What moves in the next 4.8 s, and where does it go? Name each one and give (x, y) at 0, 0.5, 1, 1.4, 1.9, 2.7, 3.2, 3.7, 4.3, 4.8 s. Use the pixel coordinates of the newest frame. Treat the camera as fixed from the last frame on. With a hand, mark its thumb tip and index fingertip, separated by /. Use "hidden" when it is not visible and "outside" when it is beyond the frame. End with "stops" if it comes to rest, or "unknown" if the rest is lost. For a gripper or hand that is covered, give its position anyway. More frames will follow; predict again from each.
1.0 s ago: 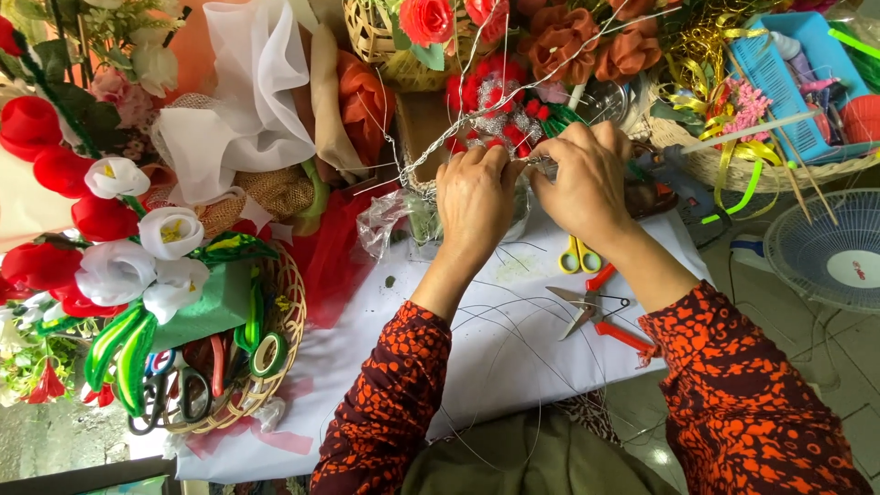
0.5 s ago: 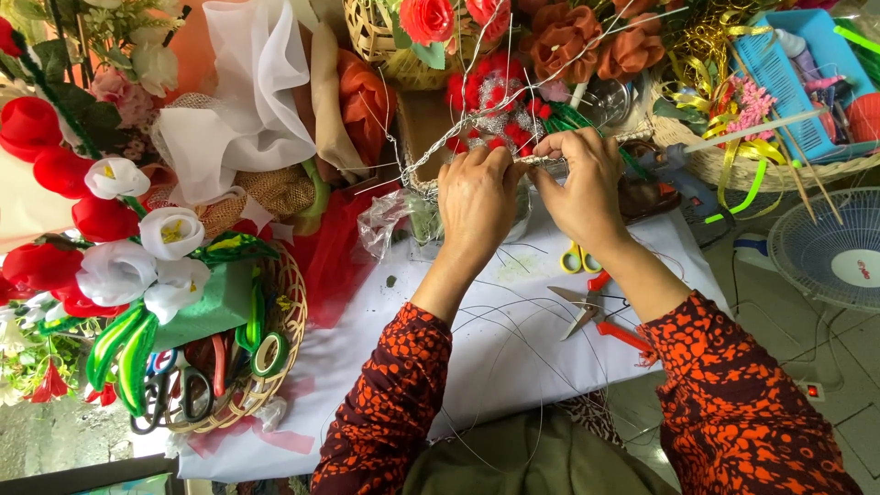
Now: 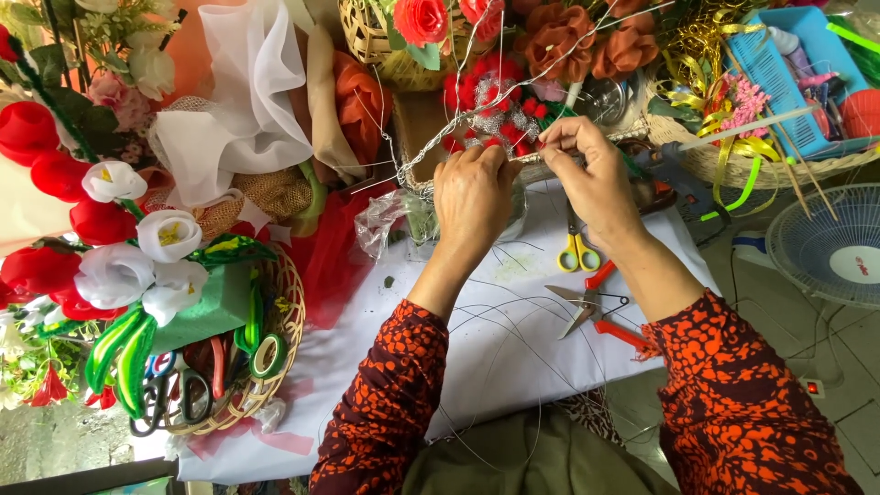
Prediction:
twisted silver wire branch: (520, 158) (521, 160) (518, 161) (518, 162) (515, 160) (518, 158) (515, 158) (515, 161) (512, 160) (503, 153)
left hand: (522, 168)/(502, 176) (522, 167)/(501, 175) (520, 168)/(503, 176) (521, 165)/(501, 176) (521, 164)/(500, 177) (521, 161)/(503, 175) (521, 160)/(502, 175) (522, 165)/(500, 179) (521, 181)/(500, 183) (494, 163)/(485, 186)
right hand: (544, 153)/(543, 142) (553, 162)/(539, 164) (533, 178)/(532, 167) (527, 177)/(535, 152) (536, 143)/(549, 162) (524, 170)/(544, 113) (546, 133)/(554, 132) (548, 139)/(550, 145) (543, 148)/(552, 143) (533, 149)/(538, 146)

